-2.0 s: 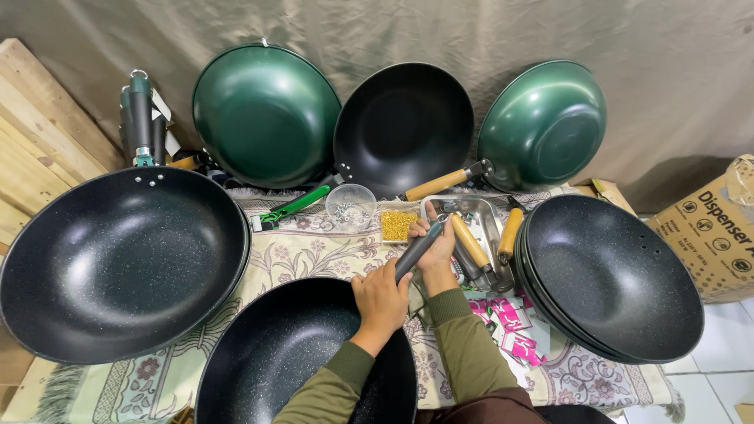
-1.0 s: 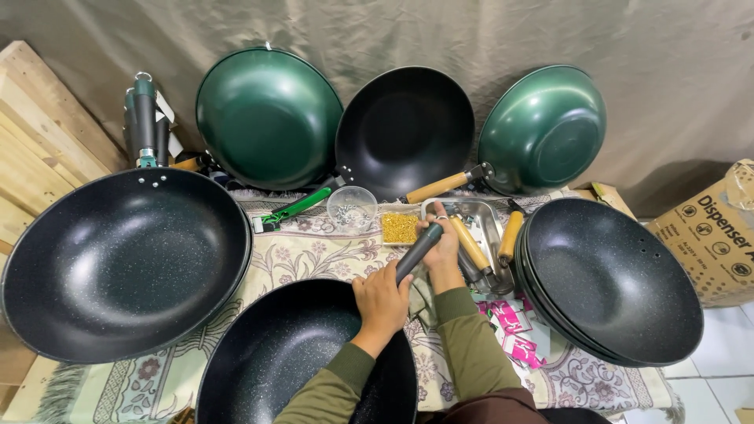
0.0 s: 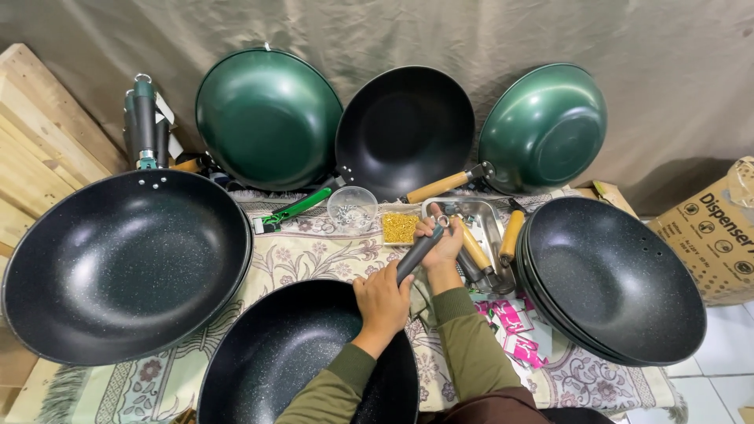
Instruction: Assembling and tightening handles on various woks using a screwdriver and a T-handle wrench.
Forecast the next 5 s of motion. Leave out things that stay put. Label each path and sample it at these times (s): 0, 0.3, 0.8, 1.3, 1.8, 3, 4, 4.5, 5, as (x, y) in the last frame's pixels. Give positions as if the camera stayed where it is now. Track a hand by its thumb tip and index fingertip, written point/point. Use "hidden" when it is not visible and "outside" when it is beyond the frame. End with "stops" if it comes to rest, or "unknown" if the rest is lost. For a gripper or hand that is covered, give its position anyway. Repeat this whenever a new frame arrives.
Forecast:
right hand: (457, 215)/(437, 203) (452, 213)/(437, 201) (448, 215)/(435, 202) (459, 215)/(437, 203) (445, 212)/(436, 204) (452, 212)/(436, 203) (441, 213)/(439, 199) (456, 214)/(438, 198) (448, 214)/(435, 201)

